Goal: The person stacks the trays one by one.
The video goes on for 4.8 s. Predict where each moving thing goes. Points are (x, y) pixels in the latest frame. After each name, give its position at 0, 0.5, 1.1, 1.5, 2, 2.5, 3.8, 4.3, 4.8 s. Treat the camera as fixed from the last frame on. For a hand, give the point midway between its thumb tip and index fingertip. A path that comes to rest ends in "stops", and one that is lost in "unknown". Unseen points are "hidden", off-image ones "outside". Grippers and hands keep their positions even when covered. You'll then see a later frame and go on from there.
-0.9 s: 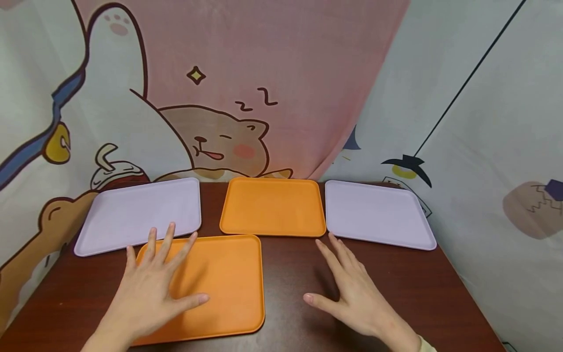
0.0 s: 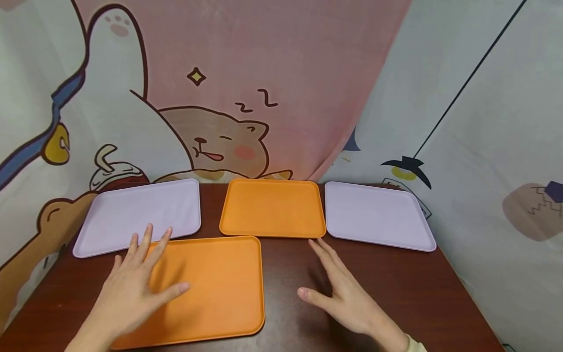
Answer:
left hand: (185, 256) (171, 255) (160, 253) (153, 251) (144, 251) (136, 251) (127, 251) (135, 257) (133, 263)
right hand: (311, 263) (305, 262) (296, 263) (292, 263) (289, 263) (283, 261) (275, 259) (268, 269) (268, 270)

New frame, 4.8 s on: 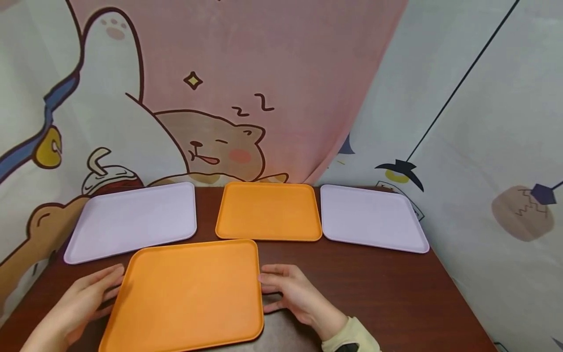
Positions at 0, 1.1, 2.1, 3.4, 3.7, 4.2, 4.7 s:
orange plastic tray: (189, 294) (199, 291) (211, 287) (238, 285) (245, 284) (256, 283) (262, 283)
left hand: (128, 268) (134, 277) (145, 269) (175, 262) (183, 261) (193, 260) (201, 260)
right hand: (265, 273) (275, 275) (291, 272) (317, 273) (324, 273) (333, 274) (339, 275)

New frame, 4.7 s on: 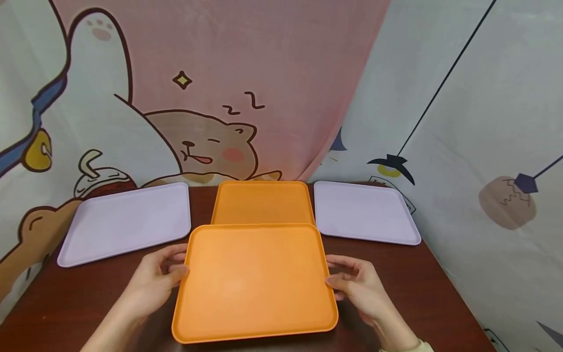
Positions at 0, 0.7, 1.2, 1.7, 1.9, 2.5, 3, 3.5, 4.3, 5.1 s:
left hand: (195, 258) (200, 259) (201, 261) (203, 263) (204, 265) (206, 268) stops

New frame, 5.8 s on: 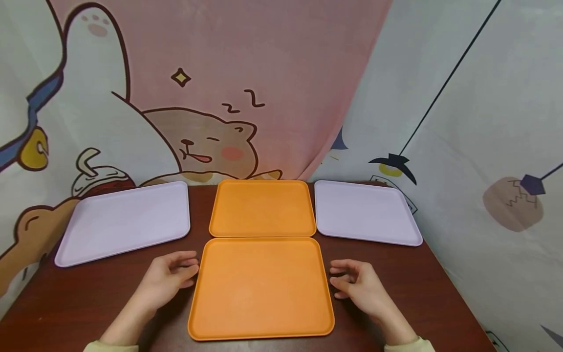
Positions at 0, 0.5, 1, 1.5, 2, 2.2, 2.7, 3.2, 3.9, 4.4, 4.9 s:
left hand: (202, 262) (204, 245) (204, 233) (210, 220) (215, 211) (216, 211) (220, 212) (219, 213) (218, 210) (215, 209) (216, 204)
right hand: (336, 272) (340, 257) (336, 242) (331, 221) (324, 203) (322, 203) (319, 204) (316, 203) stops

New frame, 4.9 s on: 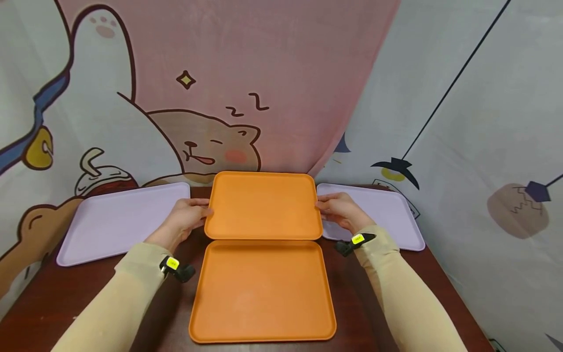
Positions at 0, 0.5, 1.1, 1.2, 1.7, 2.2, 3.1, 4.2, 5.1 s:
orange plastic tray: (264, 204) (264, 204) (267, 208) (268, 209) (266, 216) (269, 225) (272, 233) (271, 245) (269, 254)
left hand: (218, 206) (217, 201) (219, 204) (218, 206) (212, 213) (214, 220) (211, 228) (209, 241) (207, 251)
right hand: (321, 202) (322, 203) (327, 205) (327, 205) (330, 211) (337, 221) (343, 228) (344, 239) (341, 248)

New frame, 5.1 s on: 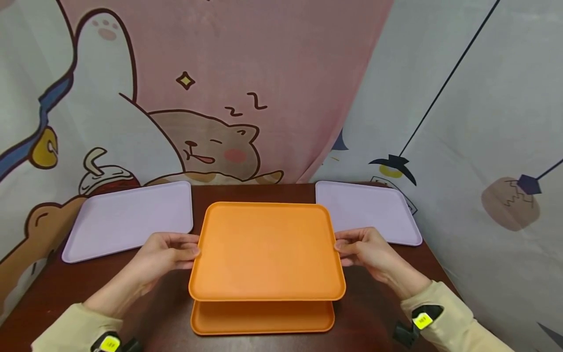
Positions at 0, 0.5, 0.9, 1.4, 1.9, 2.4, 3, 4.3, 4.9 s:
orange plastic tray: (267, 249) (268, 254) (266, 258) (266, 263) (265, 266) (265, 269) (265, 273) (264, 277) (264, 278)
left hand: (207, 246) (207, 252) (207, 256) (207, 261) unknown
right hand: (338, 243) (337, 247) (336, 251) (335, 256) (334, 259) (334, 261) (334, 264) (332, 267) (331, 269)

